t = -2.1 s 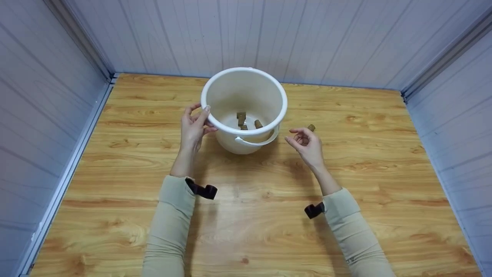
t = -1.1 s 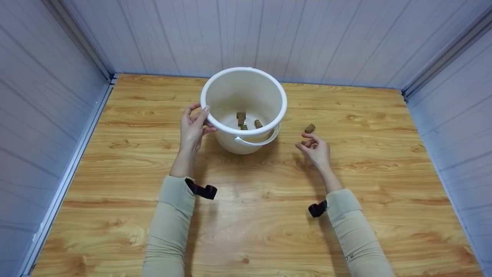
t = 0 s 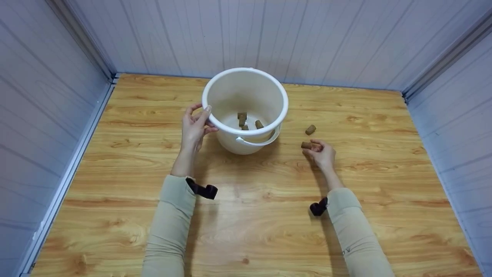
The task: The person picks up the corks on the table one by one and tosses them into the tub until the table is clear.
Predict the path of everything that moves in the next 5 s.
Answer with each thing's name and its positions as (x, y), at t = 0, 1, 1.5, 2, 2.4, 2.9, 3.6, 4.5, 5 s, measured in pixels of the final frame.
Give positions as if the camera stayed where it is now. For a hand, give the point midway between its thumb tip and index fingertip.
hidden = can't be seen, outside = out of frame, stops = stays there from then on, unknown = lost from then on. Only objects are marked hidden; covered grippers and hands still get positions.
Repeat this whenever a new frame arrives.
brown cork: (307, 145) (307, 145) (306, 145) (307, 145) (306, 142) (303, 133) (289, 117) (263, 99) (257, 96)
right hand: (305, 144) (303, 144) (305, 144) (305, 143) (303, 141) (300, 132) (286, 115) (260, 98) (254, 96)

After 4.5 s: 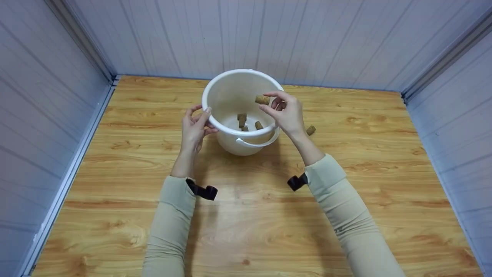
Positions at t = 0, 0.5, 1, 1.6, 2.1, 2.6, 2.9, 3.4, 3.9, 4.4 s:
brown cork: (262, 100) (257, 97) (226, 126) stops
right hand: (259, 99) (254, 97) (255, 97) (260, 94) (275, 90) (291, 93) (298, 98) (304, 106) (307, 116) (309, 124)

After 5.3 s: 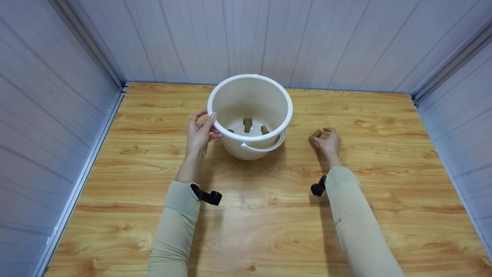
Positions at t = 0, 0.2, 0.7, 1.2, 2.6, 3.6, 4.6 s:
brown cork: (317, 135) (317, 135) (318, 134) (318, 133) (313, 116) (299, 98) (270, 95)
right hand: (315, 131) (314, 131) (314, 133) (315, 133) (308, 114) (296, 97) (268, 95)

